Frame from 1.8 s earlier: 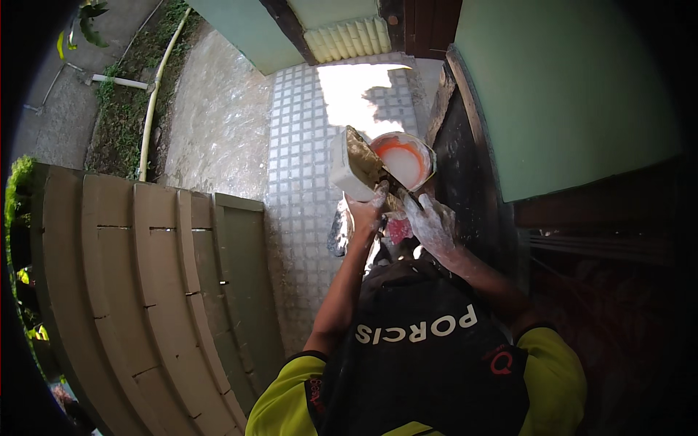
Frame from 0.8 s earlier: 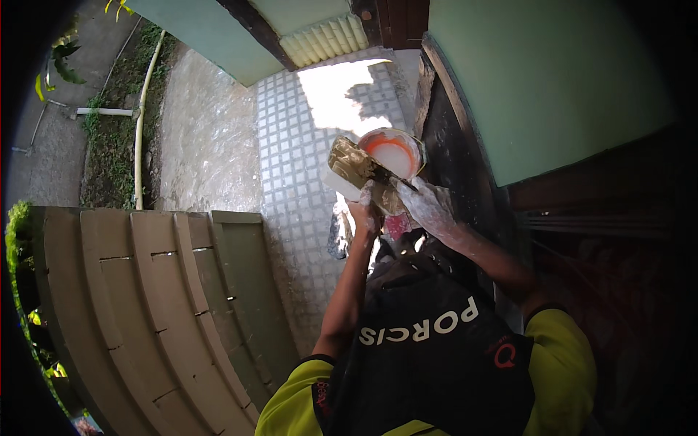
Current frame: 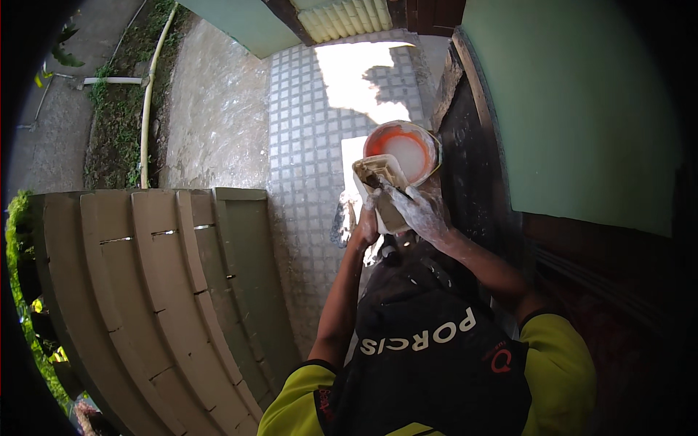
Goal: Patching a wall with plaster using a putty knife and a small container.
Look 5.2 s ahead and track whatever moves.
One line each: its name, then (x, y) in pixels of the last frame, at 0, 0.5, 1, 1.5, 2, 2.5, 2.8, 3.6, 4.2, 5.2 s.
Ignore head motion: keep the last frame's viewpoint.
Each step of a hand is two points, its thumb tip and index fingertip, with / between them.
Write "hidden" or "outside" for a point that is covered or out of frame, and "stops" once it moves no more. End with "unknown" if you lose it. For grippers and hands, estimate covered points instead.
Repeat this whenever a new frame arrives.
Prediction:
white rectangular plastic plaster container: (383, 191) (370, 200) (362, 216) (366, 216) (366, 216) (375, 216) (369, 222) (369, 218) (369, 215) (366, 192)
metal putty knife with dark handle: (387, 187) (415, 163) (408, 182) (412, 175) (407, 178) (402, 185) (422, 186) (429, 177) (418, 161) (392, 227)
left hand: (372, 192)/(386, 189) (354, 194)/(373, 188) (346, 216)/(362, 207) (352, 217)/(365, 207) (352, 218)/(363, 207) (365, 216)/(373, 206) (354, 224)/(368, 215) unknown
right hand: (399, 206)/(392, 192) (416, 174)/(416, 169) (412, 180)/(409, 187) (414, 183)/(418, 184) (418, 184)/(414, 178) (399, 192)/(395, 184) (427, 200)/(428, 198) (432, 186)/(437, 178) (429, 169)/(429, 168) (406, 229)/(402, 215)

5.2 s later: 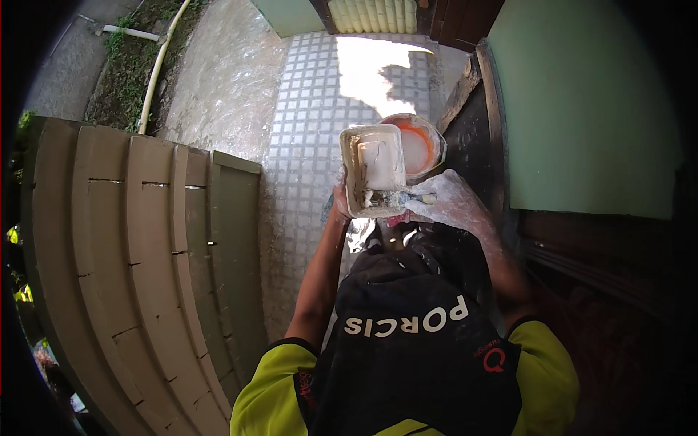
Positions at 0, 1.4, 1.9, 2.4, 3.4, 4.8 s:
white rectangular plastic plaster container: (373, 169) (370, 157) (370, 159) (382, 181) (376, 167) (385, 169)
metal putty knife with dark handle: (399, 198) (403, 213) (393, 212) (393, 210) (377, 199) (380, 180)
left hand: (339, 166)/(360, 157) (328, 185)/(347, 150) (329, 175)/(330, 140) (333, 146)/(384, 157) (334, 166)/(361, 154) (360, 178)/(371, 165)
right hand: (414, 202)/(410, 188) (411, 226)/(405, 208) (398, 222)/(391, 212) (403, 219)/(397, 208) (382, 225)/(383, 212) (387, 199)/(390, 185)

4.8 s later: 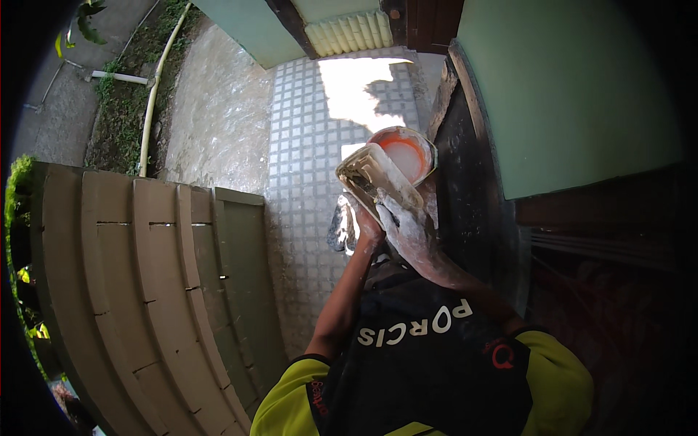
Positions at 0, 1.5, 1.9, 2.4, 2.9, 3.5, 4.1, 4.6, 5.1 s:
white rectangular plastic plaster container: (377, 183) (360, 174) (362, 175) (369, 181) (381, 190) (347, 226) (360, 235) stops
metal putty knife with dark handle: (372, 193) (396, 196) (400, 196) (397, 181) (396, 182) (395, 157) (399, 182) (426, 198) (415, 184)
left hand: (355, 195)/(365, 181) (345, 192)/(350, 170) (360, 183)/(345, 168) (340, 186)/(362, 171) (359, 195)/(378, 182) (321, 229)/(336, 212) (336, 241)/(349, 223) stops
right hand: (381, 210)/(382, 197) (412, 219)/(402, 200) (409, 216)/(406, 204) (415, 206)/(405, 189) (411, 207)/(400, 186) (405, 175)/(404, 164) (402, 184)/(404, 193) (430, 196)/(434, 207) (418, 183)/(426, 189)

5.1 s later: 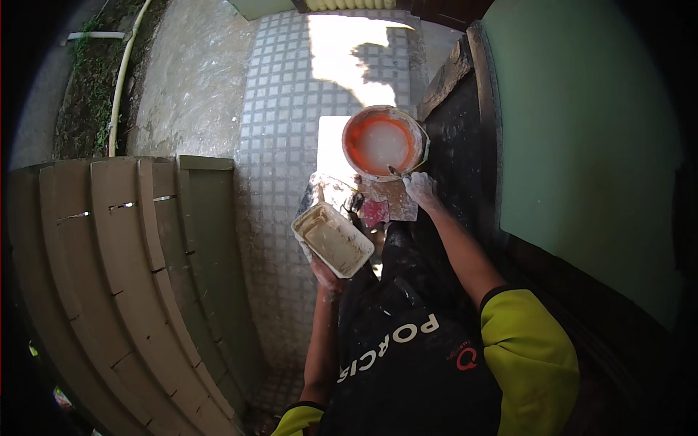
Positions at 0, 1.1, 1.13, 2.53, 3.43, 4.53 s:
white rectangular plastic plaster container: (333, 239) (328, 196) (328, 196) (306, 218) (252, 207) (270, 206)
metal putty knife with dark handle: (399, 174) (363, 222) (362, 221) (348, 232) (308, 257) (313, 269)
left hand: (304, 245)/(322, 224) (308, 227)/(318, 188) (322, 228)/(321, 186) (282, 250)/(302, 185) (233, 254)/(236, 202) (234, 246)/(249, 200)
right hand: (403, 175)/(411, 181) (403, 223)/(383, 215) (401, 224)/(381, 215) (371, 233)/(357, 219) (334, 268)/(326, 250) (344, 288)/(332, 271)

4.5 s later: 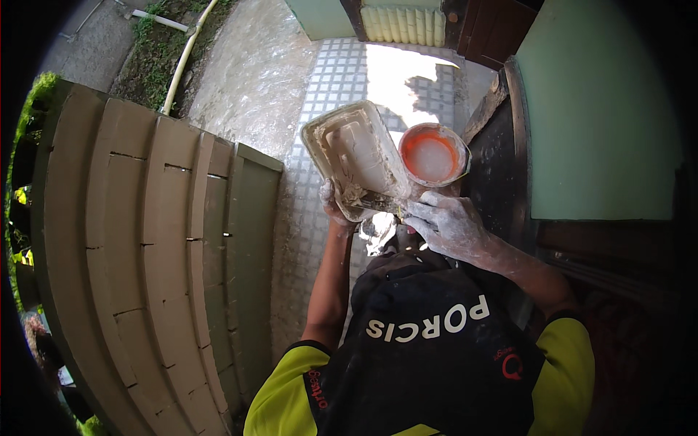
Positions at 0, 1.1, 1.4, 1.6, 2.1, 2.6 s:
white rectangular plastic plaster container: (356, 159) (373, 171) (373, 170) (377, 170) (380, 180) (382, 180)
metal putty knife with dark handle: (390, 205) (395, 190) (398, 180) (399, 177) (402, 175) (405, 166)
left hand: (319, 184)/(335, 154) (336, 181)/(362, 164) (333, 177)/(360, 162) (351, 177)/(375, 160) (343, 184)/(372, 172) (343, 183)/(373, 172)
right hand: (414, 224)/(406, 208) (427, 208)/(406, 184) (433, 201)/(412, 180) (433, 196)/(413, 173) (433, 199)/(417, 176) (433, 181)/(417, 166)

